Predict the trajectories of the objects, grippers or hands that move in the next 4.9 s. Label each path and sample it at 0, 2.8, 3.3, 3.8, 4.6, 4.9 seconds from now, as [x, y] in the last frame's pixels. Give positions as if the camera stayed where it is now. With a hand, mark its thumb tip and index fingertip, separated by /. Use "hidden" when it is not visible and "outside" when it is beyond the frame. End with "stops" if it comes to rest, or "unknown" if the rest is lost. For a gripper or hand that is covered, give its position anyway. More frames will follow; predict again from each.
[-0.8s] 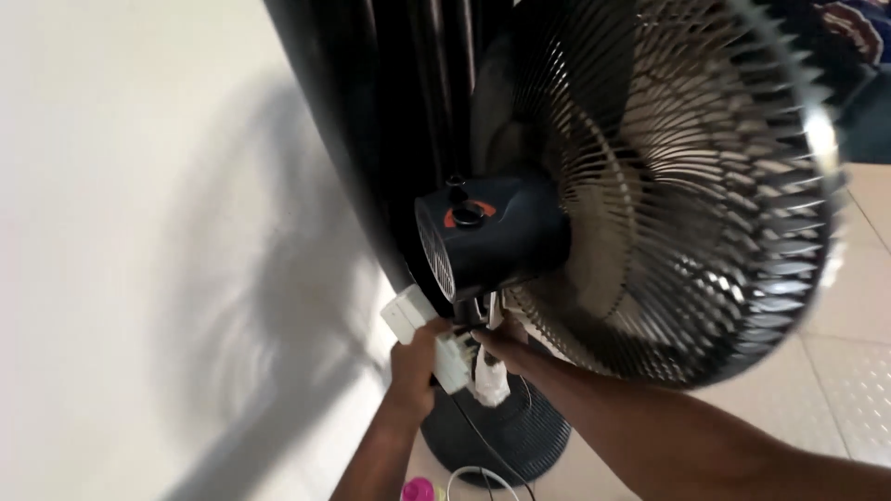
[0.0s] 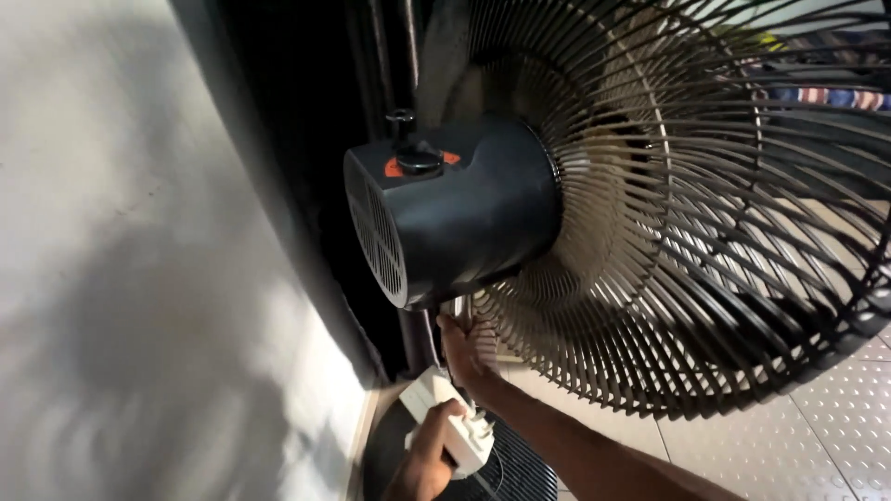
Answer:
black standing fan: [550, 202] hidden hidden hidden outside outside
white plug-in surge protector: [448, 420] hidden hidden outside outside outside
right hand: [442, 318]/[447, 328] outside outside outside outside outside

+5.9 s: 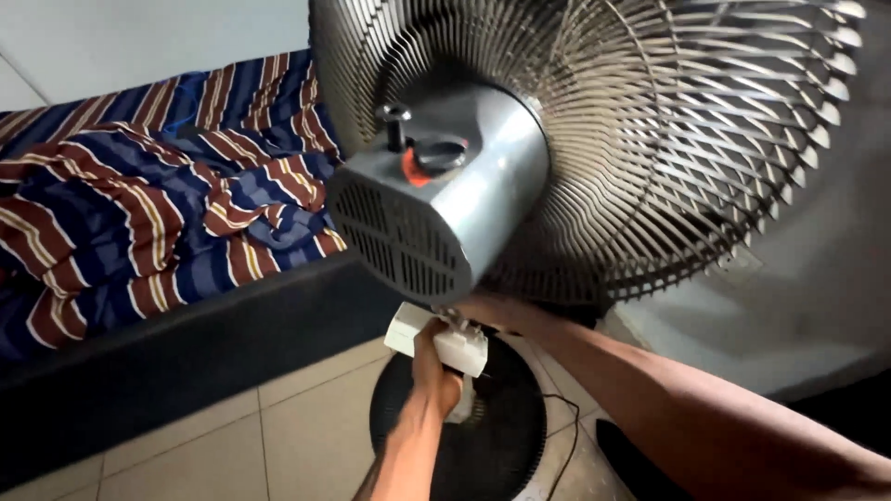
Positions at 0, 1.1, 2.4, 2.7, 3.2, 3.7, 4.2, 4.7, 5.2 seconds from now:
black standing fan: [487, 160] outside stops
white plug-in surge protector: [437, 341] [614, 372] [807, 311] [814, 310] [834, 314] [830, 317] [802, 299] stops
left hand: [439, 320]/[448, 313] [606, 394]/[590, 355] [748, 334]/[709, 302] [750, 346]/[718, 308] [765, 352]/[728, 305] [783, 364]/[725, 306] [724, 362]/[699, 349] [697, 356]/[698, 347] [726, 340]/[719, 344]
right hand: [437, 303]/[435, 315] [598, 353]/[592, 353] [763, 353]/[741, 339] [777, 357]/[750, 336] [791, 365]/[757, 335] [793, 372]/[772, 351] [784, 383]/[773, 376] [770, 376]/[748, 370] [734, 363]/[717, 351]

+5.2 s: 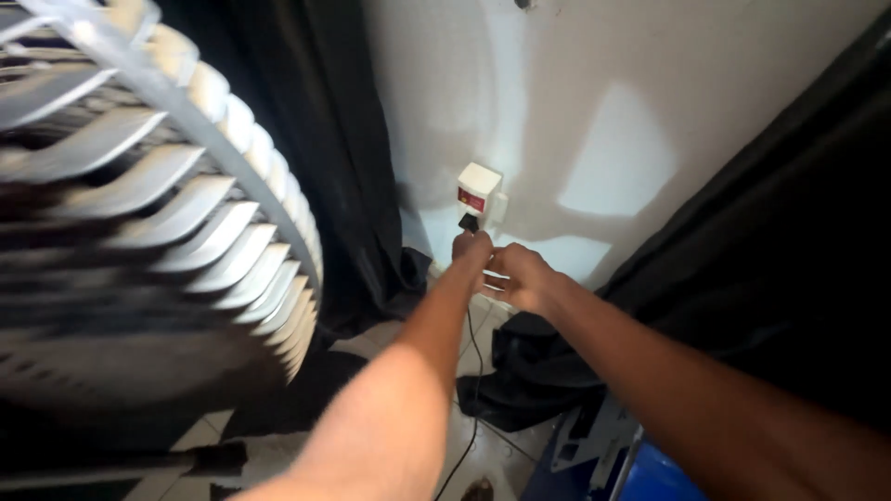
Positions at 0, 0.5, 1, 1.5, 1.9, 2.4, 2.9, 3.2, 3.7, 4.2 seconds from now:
black standing fan: [139, 237] [139, 237] [139, 237] [176, 182] [164, 190] [251, 247] [254, 250] [257, 238] [261, 233] [307, 237]
left hand: [486, 238]/[488, 240] [438, 420]/[449, 446] [213, 479]/[194, 456] [250, 364]/[249, 340] [256, 371]/[257, 347] [347, 402]/[353, 389] [364, 413]/[361, 402] [308, 380]/[308, 397] [204, 427]/[205, 440] outside
right hand: [488, 263]/[478, 254] [437, 393]/[428, 374] [285, 475]/[287, 420] [211, 356]/[230, 338] [205, 363]/[212, 339] [300, 411]/[305, 402] [318, 405]/[331, 390] [320, 397]/[335, 373] [319, 386]/[349, 374] [306, 438]/[351, 425]

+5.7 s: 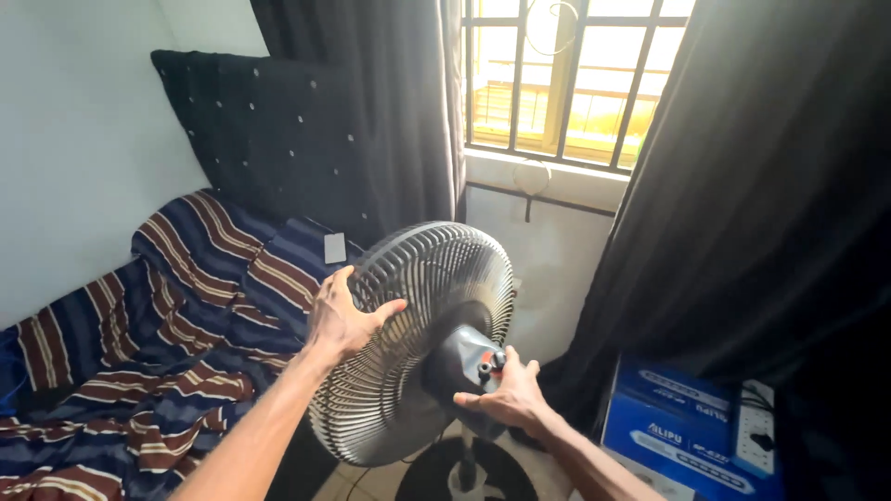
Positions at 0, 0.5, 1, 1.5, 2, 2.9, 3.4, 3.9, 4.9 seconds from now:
black standing fan: [439, 355] [452, 348] [492, 316] [503, 292] [488, 291] [465, 271] [465, 271] [465, 271] [457, 249]
left hand: [402, 303]/[345, 265] [411, 317]/[361, 268] [474, 292]/[421, 241] [493, 280]/[451, 238] [448, 276]/[431, 282] [262, 343]/[256, 315] [267, 290]/[293, 298] [366, 272]/[363, 258] [435, 221]/[470, 165]
right hand: [459, 395]/[512, 350] [495, 383]/[522, 335] [533, 346]/[559, 296] [524, 332]/[553, 282] [460, 296]/[493, 265] [237, 320]/[253, 337] [293, 286]/[264, 312] [369, 251]/[393, 231] [434, 243]/[497, 187]

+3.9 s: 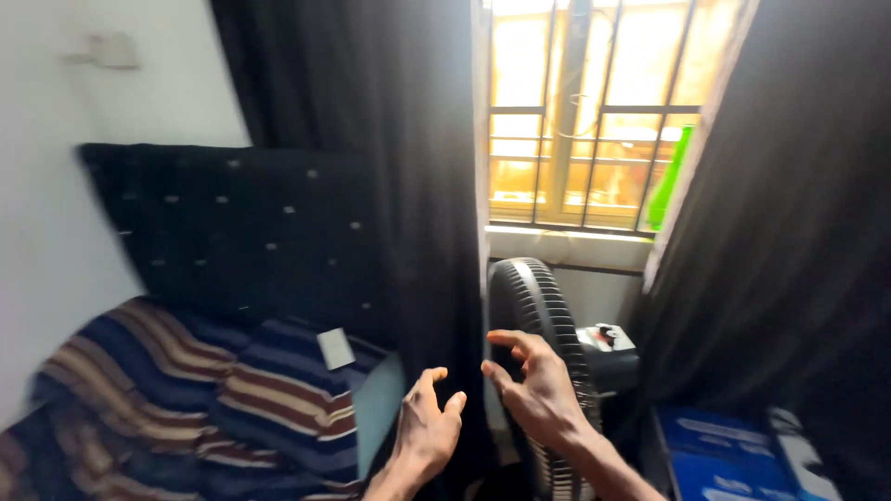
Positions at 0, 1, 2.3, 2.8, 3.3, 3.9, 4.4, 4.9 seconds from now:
black standing fan: [557, 355] [515, 331] [522, 321] [505, 298] [505, 298] [505, 298] hidden hidden
left hand: [456, 388]/[438, 369] [497, 312]/[525, 251] [503, 308]/[538, 250] [498, 319]/[508, 270] [539, 319]/[575, 334] outside unknown
right hand: [483, 369]/[492, 338] [506, 336]/[561, 270] [540, 340]/[576, 276] [507, 308]/[546, 267] [591, 378]/[562, 367] outside unknown

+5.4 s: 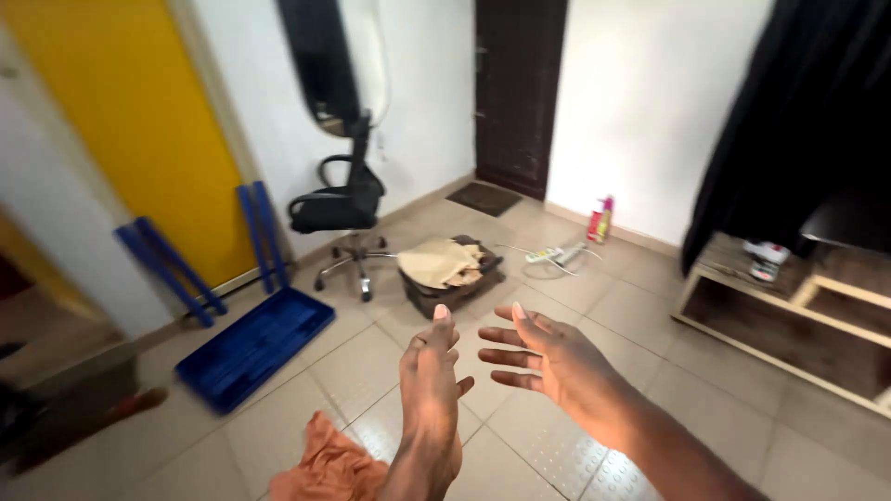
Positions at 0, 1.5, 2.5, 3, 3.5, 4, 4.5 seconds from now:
white power strip with green and yellow sockets: [543, 255] [543, 255] [543, 255] [543, 255] [543, 255] [543, 255] [576, 249]
long cream power strip with blue-grey edges: [571, 255] [571, 255] [571, 255] [571, 255] [571, 255] [571, 255] [600, 244]
left hand: [437, 308]/[452, 332] [617, 95]/[622, 103] [609, 111]/[608, 124] [603, 154]/[604, 162] [599, 218]/[597, 228] [609, 246]/[593, 253] [614, 249]/[596, 255]
right hand: [521, 304]/[494, 317] [629, 94]/[627, 101] [632, 108]/[628, 118] [627, 153]/[625, 161] [619, 215]/[620, 218] [608, 245]/[600, 245] [594, 222]/[593, 227]

